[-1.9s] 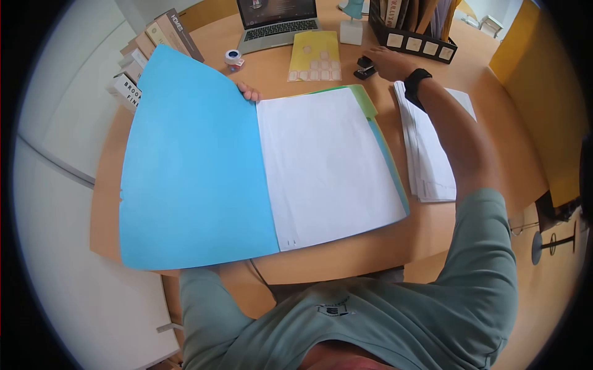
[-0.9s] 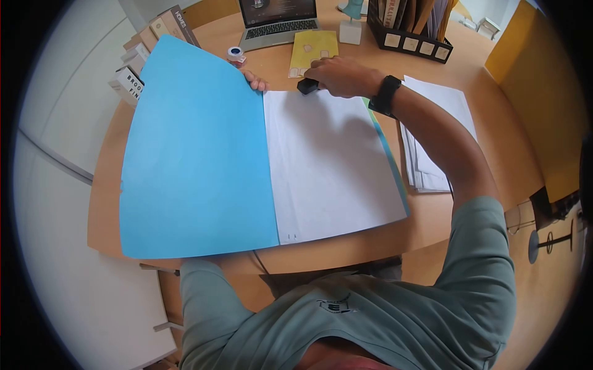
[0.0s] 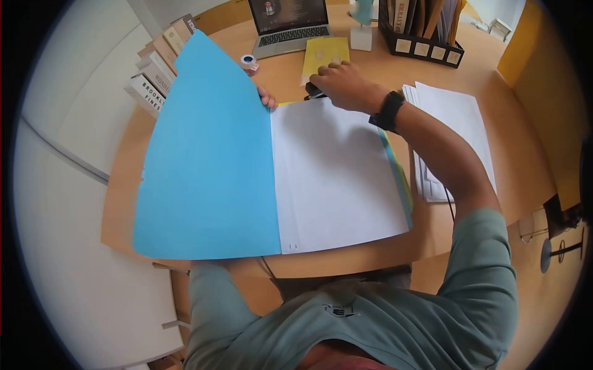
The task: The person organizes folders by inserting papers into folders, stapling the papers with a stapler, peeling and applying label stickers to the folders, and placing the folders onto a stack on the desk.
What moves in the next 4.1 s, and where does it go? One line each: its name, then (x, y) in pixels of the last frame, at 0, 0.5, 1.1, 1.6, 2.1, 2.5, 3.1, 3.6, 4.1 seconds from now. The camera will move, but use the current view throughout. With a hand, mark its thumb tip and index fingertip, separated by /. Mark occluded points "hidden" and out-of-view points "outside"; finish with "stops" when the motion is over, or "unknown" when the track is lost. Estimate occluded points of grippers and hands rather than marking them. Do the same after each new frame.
black stapler: (315, 90) (380, 71) stops
blue folder: (266, 178) (268, 174) (332, 165) (324, 165) (311, 170) (288, 180) (273, 166) (187, 172) (155, 177)
left hand: (242, 90)/(256, 90) (259, 96)/(267, 97) (270, 105)/(270, 107) (269, 105)/(275, 107) (259, 99)/(264, 101) (269, 101)/(273, 107) (221, 120)/(226, 126) (143, 165)/(145, 166) (295, 95)/(299, 94)
right hand: (328, 86)/(323, 84) (381, 57)/(378, 58) (346, 67)/(344, 67) (339, 79)/(341, 78) (299, 77)/(304, 76) (279, 80)/(283, 79) (315, 47)/(311, 57) (389, 90)/(379, 98) (394, 101)/(385, 108)

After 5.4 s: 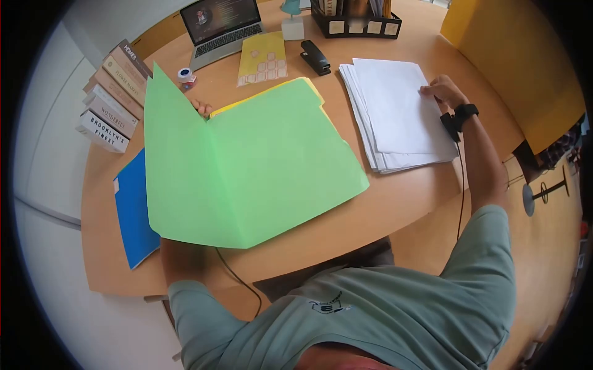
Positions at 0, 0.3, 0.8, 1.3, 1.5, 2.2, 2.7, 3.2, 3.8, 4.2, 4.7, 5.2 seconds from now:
black stapler: (315, 57) (315, 57) (315, 57) (315, 57) (315, 57) (315, 57) (315, 57) (315, 57) (254, 74) (245, 92) (237, 103) (235, 107)
green folder: (236, 171) (225, 180) (206, 191) (204, 193) (203, 193) (201, 193) (204, 192) (211, 187) (213, 188) stops
white paper sheets: (400, 106) (409, 96) (298, 114) (280, 155) (272, 164) (270, 167) (272, 169) (280, 169) stops
left hand: (177, 112)/(191, 104) (179, 116)/(192, 108) (170, 117)/(184, 110) (167, 115)/(180, 109) (166, 115)/(179, 109) (168, 108)/(182, 103) (166, 111)/(178, 107) (171, 107)/(184, 103) (175, 102)/(188, 99) (172, 100)/(184, 99) (175, 97)/(187, 97) (168, 112)/(180, 112)
right hand: (422, 89)/(433, 94) (435, 72)/(436, 77) (323, 64)/(327, 70) (307, 102)/(313, 107) (302, 107)/(311, 114) (306, 111)/(314, 119) (309, 108)/(315, 109) (316, 50)/(328, 50) (275, 70)/(260, 62) (266, 83)/(245, 80) (252, 100)/(236, 95) (251, 102)/(235, 98)

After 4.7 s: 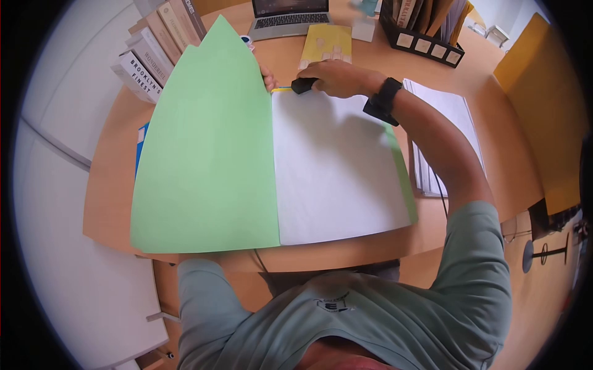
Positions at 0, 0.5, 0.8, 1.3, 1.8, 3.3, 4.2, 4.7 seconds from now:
black stapler: (304, 85) (301, 89) (331, 58) (387, 74) (386, 63) stops
green folder: (265, 168) (268, 166) (271, 169) (339, 160) (320, 157) (328, 191) (202, 169) (202, 169)
yellow folder: (285, 93) (285, 93) (285, 93) (285, 93) (285, 93) (285, 93) (285, 93) (347, 166)
left hand: (239, 60)/(253, 63) (228, 73)/(242, 77) (241, 68)/(254, 72) (262, 90)/(257, 88) (262, 89)/(262, 89) (284, 101)/(288, 100) (196, 83)/(201, 82) (282, 73)/(292, 77)
right hand: (319, 87)/(302, 77) (316, 89)/(301, 80) (343, 62)/(334, 50) (383, 50)/(384, 51) (337, 67)/(335, 66) (311, 49)/(310, 47) (408, 99)/(395, 99) (391, 79)/(379, 84)

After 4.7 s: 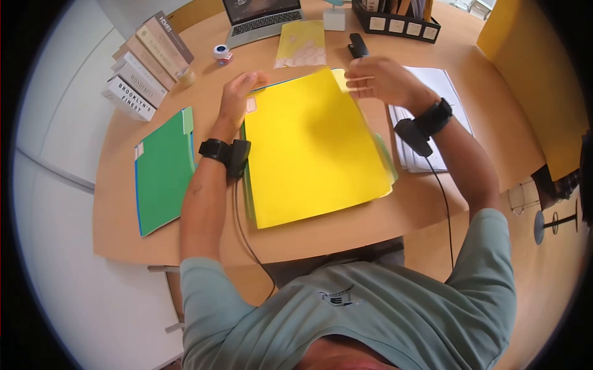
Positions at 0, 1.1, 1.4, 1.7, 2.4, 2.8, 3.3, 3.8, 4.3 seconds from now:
black stapler: (358, 47) (358, 47) (358, 47) (358, 47) (358, 47) (358, 47) (358, 47) (332, 46) (284, 75)
yellow folder: (315, 150) (250, 161) (250, 163) stops
white paper sheets: (435, 102) (430, 117) (439, 100) (401, 59) (301, 141) (297, 148) (305, 151) stops
left hand: (253, 75)/(264, 76) (217, 89)/(231, 82) (212, 92)/(226, 84) (210, 93)/(224, 86) (206, 98)/(221, 91) (207, 96)/(222, 90) (211, 89)/(225, 85) (211, 86)/(226, 80) (212, 85)/(227, 80)
right hand: (353, 61)/(345, 68) (451, 91)/(458, 92) (464, 71)/(468, 75) (446, 11)/(440, 18) (329, 88)/(335, 94) (328, 93)/(340, 95) (356, 45)/(367, 44) (341, 43)/(336, 34) (299, 72)/(282, 66)

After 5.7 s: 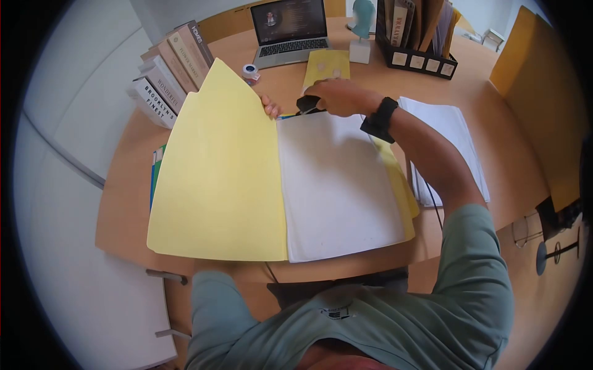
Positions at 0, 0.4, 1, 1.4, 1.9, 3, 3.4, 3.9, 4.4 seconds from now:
black stapler: (309, 104) (382, 78) (386, 82) stops
yellow folder: (271, 185) (267, 180) (334, 180) (333, 174) (332, 176) (185, 164) (193, 172) (187, 179) (187, 179)
white paper sheets: (338, 185) (338, 185) (318, 255) (312, 249) (310, 253) hidden hidden hidden hidden
left hand: (251, 104)/(263, 105) (272, 107)/(275, 109) (274, 125)/(264, 121) (266, 114)/(265, 116) (260, 101)/(266, 103) (143, 160)/(149, 163) (174, 138)/(175, 135) (295, 114)/(291, 106) (267, 108)/(271, 107)
right hand: (322, 104)/(312, 97) (378, 72)/(380, 69) (345, 92)/(347, 89) (345, 89)/(349, 90) (273, 112)/(276, 99) (387, 120)/(387, 117) (392, 149)/(392, 137) (390, 152)/(388, 155) (387, 157)/(387, 153)

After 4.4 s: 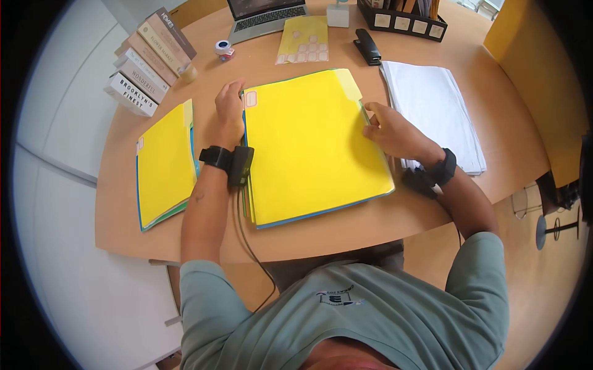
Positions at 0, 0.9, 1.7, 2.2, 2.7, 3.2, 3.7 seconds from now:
yellow folder: (315, 146) (313, 150) (307, 153) (250, 156) (252, 155) (253, 160) (242, 161)
white paper sheets: (433, 111) (433, 111) (433, 111) (433, 111) (436, 114) (445, 83) (278, 135)
left hand: (237, 83)/(244, 80) (264, 83)/(272, 84) (249, 73)/(261, 73) (225, 76)/(239, 75) (229, 78)/(241, 77) (227, 85)/(238, 84) (226, 90)/(237, 89)
right hand: (367, 123)/(368, 119) (360, 98)/(363, 108) (324, 35)/(302, 46) (415, 66)/(420, 54) (459, 97)/(464, 97) (487, 62)/(484, 62) (355, 72)/(356, 78)

